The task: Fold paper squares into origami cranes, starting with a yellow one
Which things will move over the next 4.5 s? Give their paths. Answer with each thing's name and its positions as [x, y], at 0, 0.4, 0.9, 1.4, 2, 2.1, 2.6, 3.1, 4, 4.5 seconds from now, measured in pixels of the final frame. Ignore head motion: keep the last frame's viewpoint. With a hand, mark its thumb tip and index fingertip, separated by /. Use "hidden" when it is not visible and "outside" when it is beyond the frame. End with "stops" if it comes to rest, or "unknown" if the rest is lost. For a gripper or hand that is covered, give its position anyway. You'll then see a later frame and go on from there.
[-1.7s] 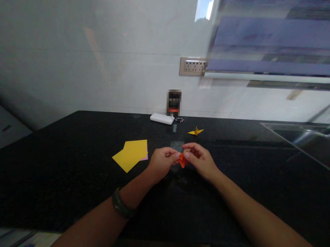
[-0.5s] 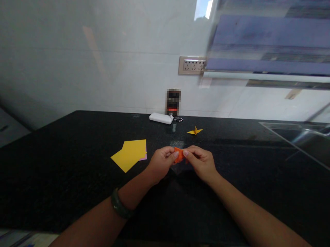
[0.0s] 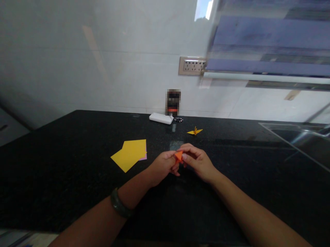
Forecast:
left hand: [183, 156]/[183, 161] [177, 147]/[182, 155] [179, 152]/[178, 148] [180, 153]/[176, 152] [179, 156]/[175, 154] [179, 156]/[175, 154] [180, 154]/[179, 155] [178, 154]/[177, 157] [181, 159]/[180, 164] [181, 159]/[179, 158]
right hand: [182, 156]/[177, 152] [184, 151]/[184, 153] [181, 152]/[181, 158] [181, 153]/[181, 155] [181, 155]/[179, 152] [181, 156]/[179, 155] [184, 155]/[179, 153] [180, 156]/[179, 160] [180, 154]/[181, 159] [185, 148]/[184, 147]

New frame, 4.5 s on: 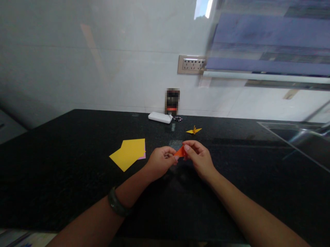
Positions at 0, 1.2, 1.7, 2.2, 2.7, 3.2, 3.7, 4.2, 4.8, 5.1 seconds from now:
orange origami paper: [181, 152] [176, 152] stops
left hand: [180, 158]/[178, 157] [177, 149]/[178, 152] [175, 150]/[177, 152] [178, 152]/[178, 152] [179, 153]/[178, 154] [177, 151]/[177, 152] [174, 147]/[177, 150] [175, 148]/[178, 150] stops
right hand: [184, 148]/[183, 146] [179, 155]/[178, 153] [179, 155]/[177, 150] [181, 152]/[179, 155] stops

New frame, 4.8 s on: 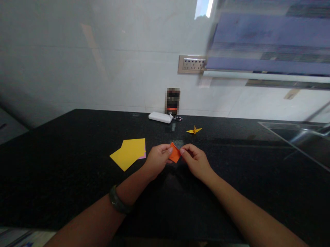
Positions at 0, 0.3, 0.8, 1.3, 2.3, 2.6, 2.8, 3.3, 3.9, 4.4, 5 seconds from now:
left hand: [176, 148]/[178, 150] [176, 149]/[177, 148] [180, 156]/[175, 145] [174, 148]/[175, 147] [176, 148]/[181, 150] [180, 152]/[184, 152] [184, 158]/[185, 151] [183, 155]/[186, 149] [183, 155]/[187, 148] [179, 152]/[180, 142] [182, 154]/[183, 145]
right hand: [181, 151]/[180, 154] [181, 151]/[179, 155] [182, 150]/[182, 153] [182, 150]/[182, 152] [185, 149]/[181, 147] [185, 149]/[181, 150] [185, 150]/[181, 150] [185, 149]/[179, 145] [185, 149]/[182, 150] stops

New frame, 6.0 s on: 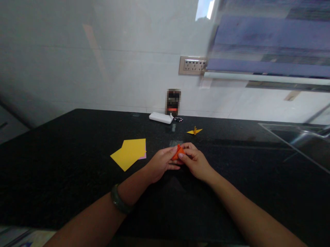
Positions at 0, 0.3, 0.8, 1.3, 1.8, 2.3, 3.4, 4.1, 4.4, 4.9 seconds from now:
orange origami paper: [179, 152] [174, 153] [175, 158] [177, 158] [181, 153] [183, 158] [181, 160] [174, 150] [176, 153] [172, 149]
left hand: [177, 148]/[183, 152] [176, 147]/[180, 149] [177, 147]/[182, 150] [178, 148]/[183, 148] [175, 147]/[182, 152] [182, 153]/[187, 157] [183, 156]/[184, 150] [174, 148]/[174, 149] [174, 149]/[175, 144] [171, 145]/[173, 145]
right hand: [179, 154]/[176, 159] [177, 162]/[172, 160] [176, 167]/[169, 161] [182, 153]/[181, 154] [185, 150]/[185, 156] [185, 150]/[185, 155] [184, 151]/[180, 153] [178, 161]/[180, 151] [176, 161]/[175, 159] [178, 161]/[182, 165]

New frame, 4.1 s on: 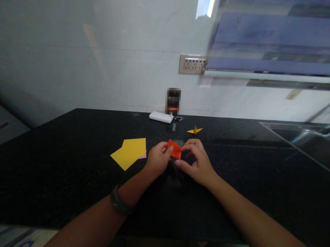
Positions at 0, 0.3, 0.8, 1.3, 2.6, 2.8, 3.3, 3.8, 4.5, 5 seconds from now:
orange origami paper: [174, 150] [176, 152] [172, 149] [179, 156] [177, 158] [176, 157] [177, 158] [177, 159] [178, 157] [180, 161]
left hand: [174, 147]/[174, 148] [174, 148]/[175, 144] [171, 145]/[173, 145] [176, 153]/[179, 151] [175, 154]/[173, 161] [176, 153]/[175, 159] [176, 154]/[176, 154] [177, 156]/[175, 154] [177, 153]/[178, 154] [177, 158]/[177, 162]
right hand: [178, 160]/[180, 150] [176, 161]/[175, 158] [178, 160]/[182, 165] [180, 153]/[182, 158] [180, 157]/[182, 161] [180, 156]/[180, 161] [178, 152]/[183, 157] [179, 153]/[180, 156] [178, 158]/[180, 158] [182, 157]/[179, 157]

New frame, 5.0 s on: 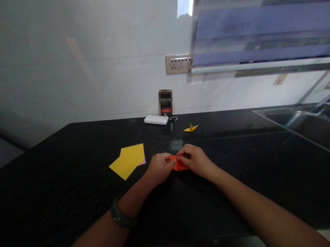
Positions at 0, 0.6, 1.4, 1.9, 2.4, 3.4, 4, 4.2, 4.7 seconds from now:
orange origami paper: [178, 163] [180, 167] [173, 154] [175, 154] [174, 156] [176, 160] stops
left hand: [176, 160]/[176, 163] [177, 158]/[180, 162] [169, 150]/[171, 151] [175, 156]/[175, 151] [171, 149]/[177, 150] [176, 154]/[179, 153] stops
right hand: [180, 157]/[177, 159] [181, 161]/[178, 164] [178, 155]/[175, 150] [179, 151]/[175, 148] [178, 153]/[173, 149] [179, 152]/[176, 154] [182, 150]/[178, 153] [183, 149]/[177, 151] [182, 149]/[176, 150]

